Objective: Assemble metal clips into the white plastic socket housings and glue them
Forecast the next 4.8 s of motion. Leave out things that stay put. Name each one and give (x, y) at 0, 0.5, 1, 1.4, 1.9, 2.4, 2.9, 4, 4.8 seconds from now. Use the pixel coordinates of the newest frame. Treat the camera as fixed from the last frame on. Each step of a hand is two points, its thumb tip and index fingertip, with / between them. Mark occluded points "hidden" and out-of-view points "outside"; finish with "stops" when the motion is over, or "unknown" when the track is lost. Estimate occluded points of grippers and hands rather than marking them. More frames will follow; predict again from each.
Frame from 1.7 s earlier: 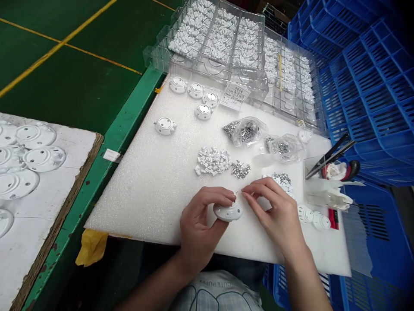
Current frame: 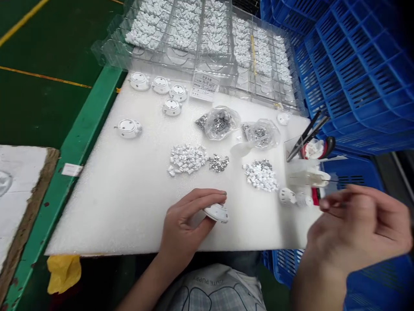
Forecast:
white round plastic socket housing: (217, 213) (227, 213) (233, 219) (232, 219) (231, 219) (233, 218) (236, 218) (242, 222) (231, 219)
small metal clip: hidden hidden hidden (244, 200) hidden hidden hidden (249, 196) (241, 218)
thin metal glue applicator rod: (339, 183) (343, 181) (323, 198) (275, 193) (321, 189) hidden hidden hidden hidden
left hand: (219, 210)/(230, 200) (234, 211)/(243, 200) (236, 218)/(249, 208) (236, 219)/(248, 207) (234, 217)/(249, 208) (234, 215)/(250, 207) (238, 217)/(252, 203) (235, 218)/(254, 211) (233, 212)/(239, 215)
right hand: (345, 191)/(341, 191) (351, 173)/(345, 179) (376, 184)/(347, 206) (325, 173)/(309, 193) (393, 179)/(363, 198) (394, 180)/(391, 182) (252, 209)/(250, 208) (249, 195)/(253, 203) (240, 217)/(244, 223)

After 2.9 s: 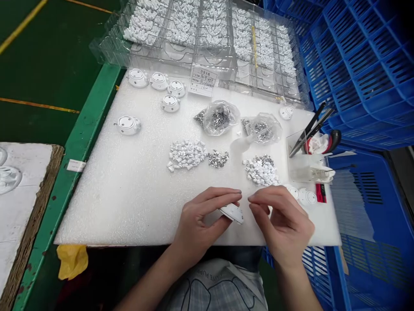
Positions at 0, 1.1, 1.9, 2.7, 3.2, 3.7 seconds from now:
white round plastic socket housing: (232, 213) (239, 217) (228, 213) stops
small metal clip: hidden (246, 191) (238, 213) stops
left hand: (235, 212)/(247, 197) (232, 213)/(251, 206) (230, 207)/(236, 210) (231, 211)/(238, 213) stops
right hand: (249, 204)/(247, 202) (246, 190)/(250, 198) (237, 212)/(241, 218) (237, 216)/(239, 220) stops

